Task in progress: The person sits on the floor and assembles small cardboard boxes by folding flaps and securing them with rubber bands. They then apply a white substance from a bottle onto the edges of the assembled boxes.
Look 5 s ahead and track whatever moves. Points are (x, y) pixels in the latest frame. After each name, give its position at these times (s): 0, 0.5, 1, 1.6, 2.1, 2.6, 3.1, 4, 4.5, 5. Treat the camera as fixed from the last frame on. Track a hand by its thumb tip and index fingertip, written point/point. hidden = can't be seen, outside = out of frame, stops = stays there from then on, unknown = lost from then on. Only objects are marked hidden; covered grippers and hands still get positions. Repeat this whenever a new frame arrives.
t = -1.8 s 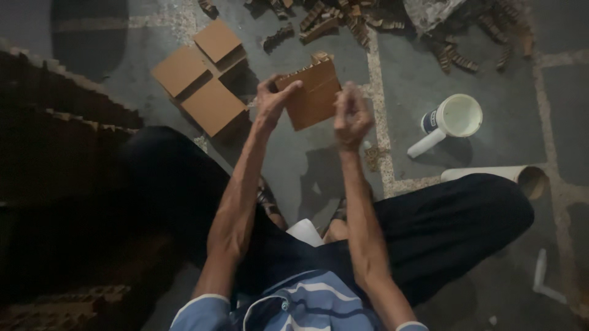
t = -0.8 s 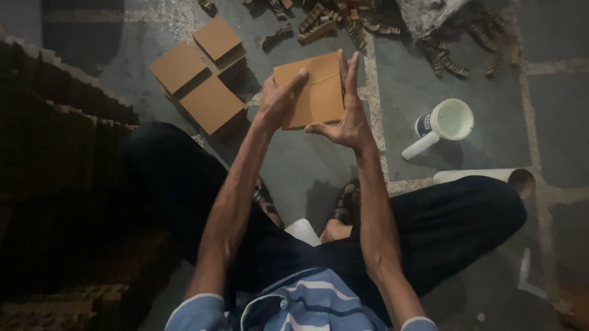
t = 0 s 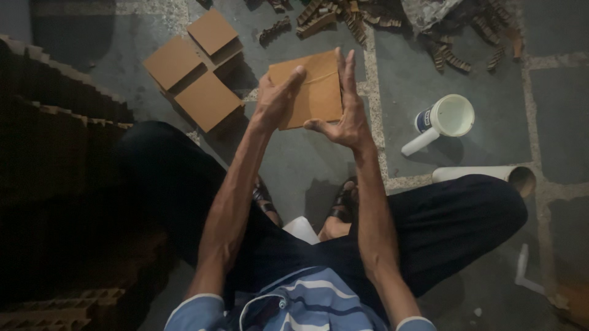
folded brown cardboard corner box: (307, 89) (299, 79) (286, 67) (287, 76) (295, 79) (302, 87) (314, 96) (328, 104) stops
left hand: (299, 71)/(302, 73) (288, 61)/(291, 60) (269, 52)/(271, 51) (273, 55)/(278, 53) (284, 60)/(285, 59) (291, 70)/(288, 69) (307, 78)/(300, 79) (324, 84)/(313, 85) (327, 85)/(315, 84) (327, 88)/(315, 87)
right hand: (302, 129)/(355, 53) (301, 131)/(352, 61) (307, 130)/(339, 73) (328, 110)/(330, 81) (325, 116)/(360, 68) (359, 109)/(363, 65) (350, 115)/(368, 64) (427, 96)/(412, 42) (421, 106)/(405, 45) (409, 112)/(382, 49)

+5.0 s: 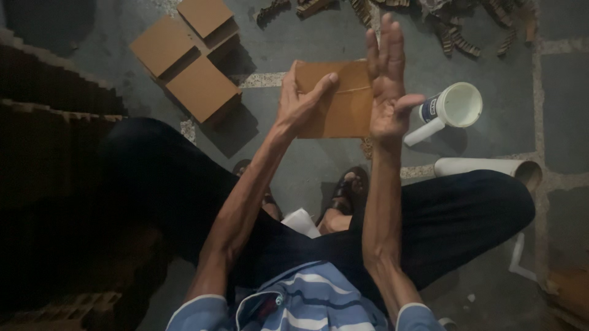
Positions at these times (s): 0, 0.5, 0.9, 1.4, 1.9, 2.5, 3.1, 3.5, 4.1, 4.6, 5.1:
folded brown cardboard corner box: (334, 99) (334, 101) (334, 102) (340, 111) (342, 114) (337, 103) (331, 97) (329, 97) (328, 98) (332, 105) (336, 114)
left hand: (334, 78)/(320, 76) (334, 79)/(320, 78) (334, 81)/(319, 78) (340, 90)/(328, 85) (344, 93)/(331, 83) (335, 82)/(323, 78) (331, 75)/(319, 70) (326, 75)/(318, 71) (326, 78)/(324, 76) (331, 85)/(322, 83) (337, 92)/(327, 87)
right hand: (424, 109)/(397, 37) (420, 110)/(385, 41) (421, 110)/(384, 42) (448, 82)/(427, 24) (443, 80)/(425, 22) (425, 97)/(413, 32) (418, 109)/(408, 50) (448, 93)/(431, 39) (447, 97)/(431, 44) (437, 97)/(428, 45) (448, 88)/(438, 36)

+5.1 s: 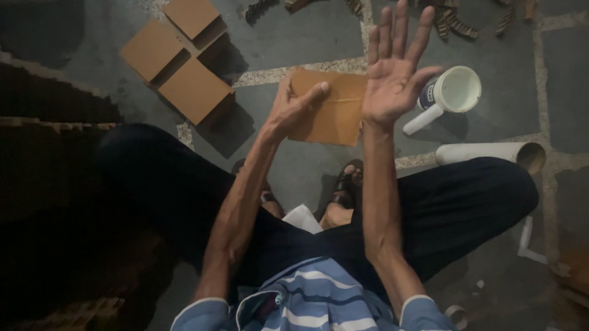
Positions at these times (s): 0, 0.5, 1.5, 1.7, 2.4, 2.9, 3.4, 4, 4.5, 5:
folded brown cardboard corner box: (327, 108) (329, 115) (331, 104) (321, 109) (313, 95) (308, 88) (308, 71) (298, 62) (314, 74) (322, 77)
left hand: (326, 86)/(317, 81) (330, 95)/(322, 87) (303, 82)/(321, 79) (306, 87)/(320, 83) (305, 75)/(310, 75) (297, 71)/(303, 68) (273, 58)/(291, 58) (255, 62)/(269, 48) (265, 63)/(288, 60) (272, 63)/(288, 47)
right hand: (440, 74)/(427, 19) (451, 65)/(428, 10) (497, 95)/(469, 18) (458, 74)/(434, 6) (421, 101)/(417, 27) (408, 99)/(397, 34) (509, 91)/(492, 24) (372, 91)/(388, 66) (386, 90)/(362, 72) (369, 96)/(336, 82)

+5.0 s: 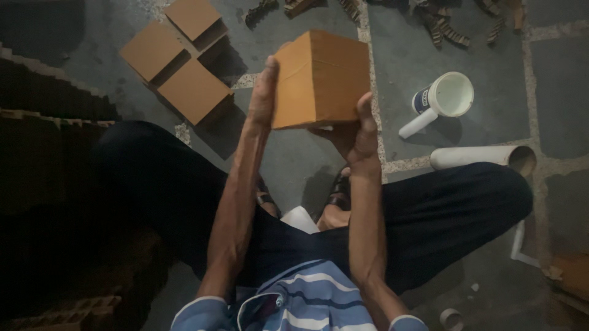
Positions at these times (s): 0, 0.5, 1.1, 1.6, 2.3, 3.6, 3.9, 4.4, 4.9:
folded brown cardboard corner box: (321, 79) (327, 78) (338, 78) (342, 76) (332, 67) (310, 103) (309, 98) (311, 92) (310, 93)
left hand: (272, 65)/(288, 49) (319, 98)/(308, 73) (327, 98)/(313, 70) (327, 100)/(315, 66) (305, 78)/(283, 49) (297, 90)/(304, 83) (293, 87)/(303, 85) (282, 86)/(298, 87) (281, 86)/(297, 85)
right hand: (367, 98)/(334, 84) (342, 105)/(381, 72) (349, 99)/(393, 75) (353, 99)/(399, 73) (364, 104)/(389, 77) (418, 94)/(397, 40) (416, 91)/(391, 41) (421, 94)/(398, 45) (396, 103)/(387, 53)

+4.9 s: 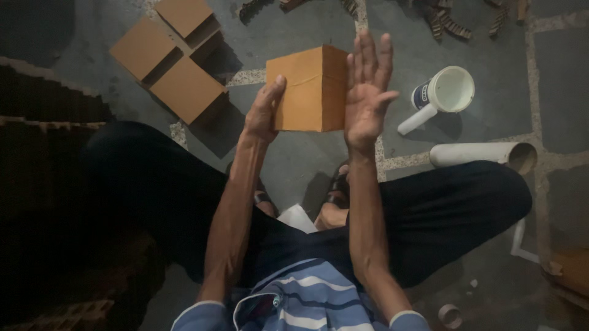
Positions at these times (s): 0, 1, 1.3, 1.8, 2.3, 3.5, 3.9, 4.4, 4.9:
folded brown cardboard corner box: (308, 89) (297, 71) (300, 74) (322, 82) hidden hidden hidden hidden hidden
three-panel honeycomb cardboard piece: (169, 54) (169, 54) (169, 54) (169, 54) (211, 60) (245, 45) (295, 57) (286, 97) (291, 94)
white foam glue applicator: (417, 119) (417, 119) (417, 119) (417, 119) (417, 119) (446, 129) (493, 95) (483, 86) (483, 94)
left hand: (278, 82)/(295, 80) (252, 75)/(273, 67) (258, 87)/(277, 77) (242, 90)/(239, 91) (178, 28)/(165, 24) (216, 57)/(211, 30) (272, 68)/(265, 63) (266, 107)/(261, 103) (272, 103)/(263, 91)
right hand: (397, 99)/(387, 46) (418, 79)/(417, 53) (314, 117)/(315, 97) (347, 81)/(346, 89) (493, 116)/(485, 102) (447, 141)/(439, 128) (473, 106)/(470, 109) (462, 99)/(473, 100) (469, 103)/(476, 107)

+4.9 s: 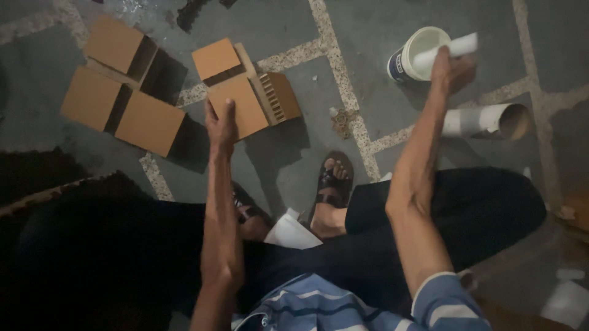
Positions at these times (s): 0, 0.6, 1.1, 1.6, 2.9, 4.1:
three-panel honeycomb cardboard piece: (241, 94) (248, 84) (210, 87) (197, 94) (230, 97) (232, 108)
white foam glue applicator: (446, 52) (333, 66) (263, 85) (237, 58) (260, 39) (278, 124)
left hand: (230, 102)/(218, 90) (238, 90)/(218, 73) (215, 88)/(186, 64) (211, 91)/(194, 65) (237, 97)/(211, 67) (219, 91)/(213, 69)
right hand: (446, 48)/(455, 50) (350, 57)/(348, 53) (275, 77)/(286, 63) (262, 42)/(270, 32) (282, 19)/(299, 2) (292, 102)/(297, 85)

